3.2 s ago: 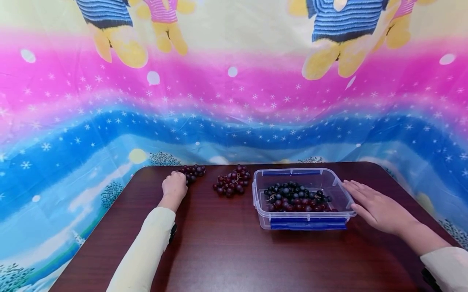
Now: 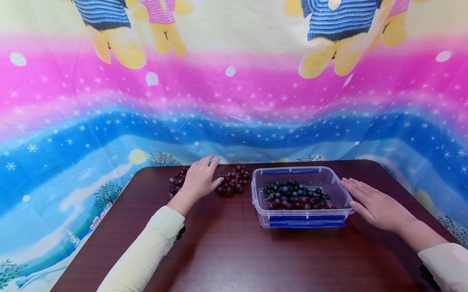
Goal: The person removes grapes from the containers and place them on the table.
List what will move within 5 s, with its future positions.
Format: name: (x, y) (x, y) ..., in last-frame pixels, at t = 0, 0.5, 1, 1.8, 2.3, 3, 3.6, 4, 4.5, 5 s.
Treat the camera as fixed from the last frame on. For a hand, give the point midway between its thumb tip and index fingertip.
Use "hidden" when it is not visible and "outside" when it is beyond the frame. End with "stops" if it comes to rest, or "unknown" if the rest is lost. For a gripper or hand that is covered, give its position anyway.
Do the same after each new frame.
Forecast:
left hand: (223, 168) (243, 170) (266, 176) (290, 196) (292, 204) (288, 204) (287, 203) (291, 202) stops

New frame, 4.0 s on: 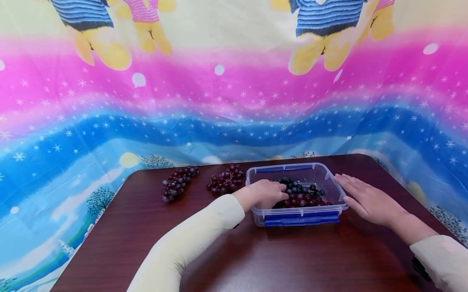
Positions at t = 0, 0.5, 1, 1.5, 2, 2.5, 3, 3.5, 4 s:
left hand: (285, 200) (288, 199) (288, 200) (287, 198) (288, 200) (287, 200) (288, 200) (287, 194) (289, 185)

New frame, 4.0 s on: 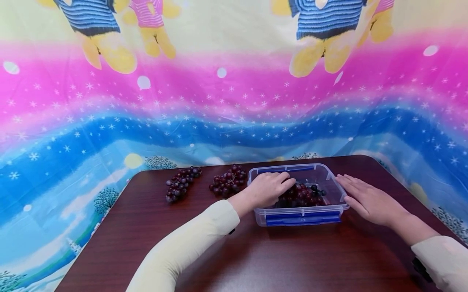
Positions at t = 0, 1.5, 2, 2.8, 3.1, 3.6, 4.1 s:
large bunch of red grapes: (295, 195) (287, 183) (280, 174) (260, 155) (249, 153) (226, 152) (209, 160)
left hand: (290, 185) (286, 167) (281, 158) (257, 140) (245, 137) (219, 137) (203, 149)

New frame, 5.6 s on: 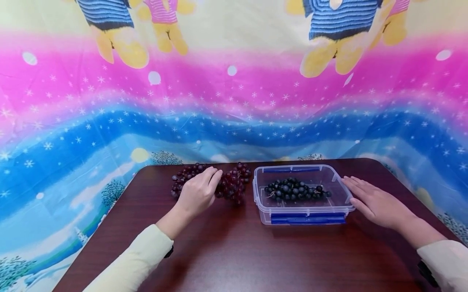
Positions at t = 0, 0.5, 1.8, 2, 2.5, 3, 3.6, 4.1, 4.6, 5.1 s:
large bunch of red grapes: (223, 186) (219, 197) (218, 215) (218, 216) (220, 219) (224, 216) stops
left hand: (217, 176) (213, 189) (214, 220) (214, 222) (217, 228) (217, 230) (220, 232) (224, 228) (235, 210) (254, 192)

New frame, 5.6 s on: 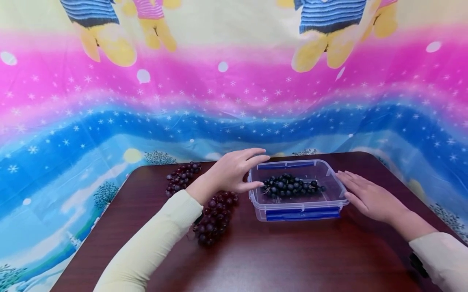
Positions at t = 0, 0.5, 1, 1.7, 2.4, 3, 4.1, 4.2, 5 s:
left hand: (269, 171) (292, 165) (302, 173) (295, 182) (295, 185) (292, 186) (290, 186) (289, 186) (295, 180)

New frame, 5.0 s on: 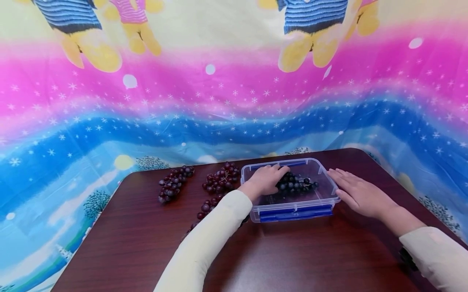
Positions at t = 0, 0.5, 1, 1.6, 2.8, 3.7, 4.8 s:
bunch of black grapes: (288, 183) (290, 179) (287, 174) (283, 170) (256, 155) (219, 155) (173, 176)
left hand: (287, 180) (292, 175) (292, 169) (290, 166) (260, 148) (216, 149) (170, 170)

